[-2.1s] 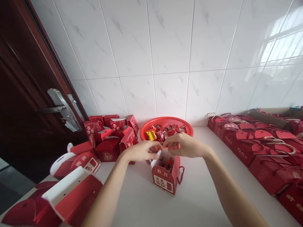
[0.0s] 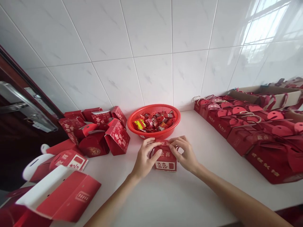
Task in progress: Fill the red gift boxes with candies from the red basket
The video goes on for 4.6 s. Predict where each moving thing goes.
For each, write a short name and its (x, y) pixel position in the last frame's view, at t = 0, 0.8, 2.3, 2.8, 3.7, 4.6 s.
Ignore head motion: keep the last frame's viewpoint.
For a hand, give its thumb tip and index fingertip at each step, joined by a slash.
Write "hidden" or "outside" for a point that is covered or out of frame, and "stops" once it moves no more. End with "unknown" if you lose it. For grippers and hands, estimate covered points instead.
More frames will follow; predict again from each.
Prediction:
left hand: (160, 149)/(160, 143) (157, 147)/(154, 144) (155, 152)/(155, 137) (158, 150)/(157, 145) stops
right hand: (170, 145)/(170, 151) (175, 145)/(173, 138) (157, 144)/(153, 138) (157, 142)/(153, 135) (152, 144)/(150, 137) (151, 144)/(151, 140)

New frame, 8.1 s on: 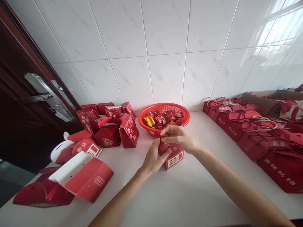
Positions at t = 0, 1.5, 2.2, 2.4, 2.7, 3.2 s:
red gift box with cord handles: (171, 154) (193, 146) (215, 146) (259, 138) hidden outside
left hand: (171, 147)/(168, 141) (175, 156)/(173, 144) (174, 156)/(173, 145) stops
right hand: (162, 141)/(162, 136) (199, 125)/(191, 125) (215, 124)/(212, 117) (253, 110)/(251, 101) outside outside

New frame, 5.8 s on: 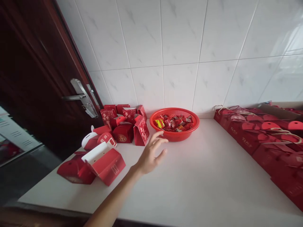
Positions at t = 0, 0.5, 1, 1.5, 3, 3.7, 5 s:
red gift box with white lining: (106, 163) (107, 164) (159, 157) (186, 156) (182, 141) stops
left hand: (165, 148)/(168, 143) (94, 150)/(97, 149) (152, 148)/(155, 144) (176, 145)/(178, 137) (174, 123)/(170, 125) (170, 117)/(169, 119) (168, 123)/(170, 116)

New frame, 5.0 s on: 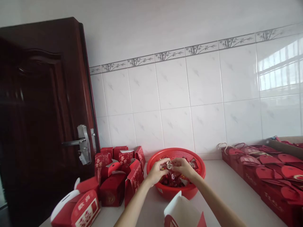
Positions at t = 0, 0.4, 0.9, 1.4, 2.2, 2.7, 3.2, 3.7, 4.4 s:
handful of red patterned candies: (169, 165) (180, 159) (182, 159) (180, 161) (175, 165) (172, 165) (172, 167) (173, 165) (181, 160)
left hand: (169, 172)/(172, 161) (179, 189)/(176, 187) (180, 180)/(180, 178) (171, 162)/(170, 159) (168, 164)/(169, 158) (170, 171)/(169, 156) (173, 173)/(172, 159) (174, 169)/(170, 154) (173, 185)/(173, 182)
right hand: (168, 168)/(170, 164) (177, 159)/(182, 160) (180, 157)/(183, 159) (177, 160)/(178, 162) (174, 163)/(175, 163) (175, 161)/(174, 163) (172, 166)/(174, 166) (172, 163)/(177, 162) (179, 158)/(183, 157)

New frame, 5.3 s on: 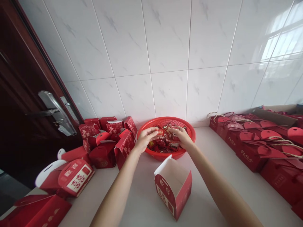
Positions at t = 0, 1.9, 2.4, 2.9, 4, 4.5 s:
red gift box with white lining: (173, 187) (173, 187) (174, 195) (173, 190) (172, 187) (171, 185)
handful of red patterned candies: (166, 133) (168, 161) (159, 171) (170, 174) (170, 176) (169, 181)
left hand: (160, 131)/(158, 130) (166, 181)/(168, 172) (166, 192)/(169, 181) (156, 196)/(161, 176) (156, 195)/(163, 176) (160, 190)/(164, 173)
right hand: (167, 128)/(170, 128) (165, 172)/(164, 161) (164, 185)/(150, 173) (172, 181)/(163, 168) (177, 175)/(168, 175) (176, 181)/(166, 172)

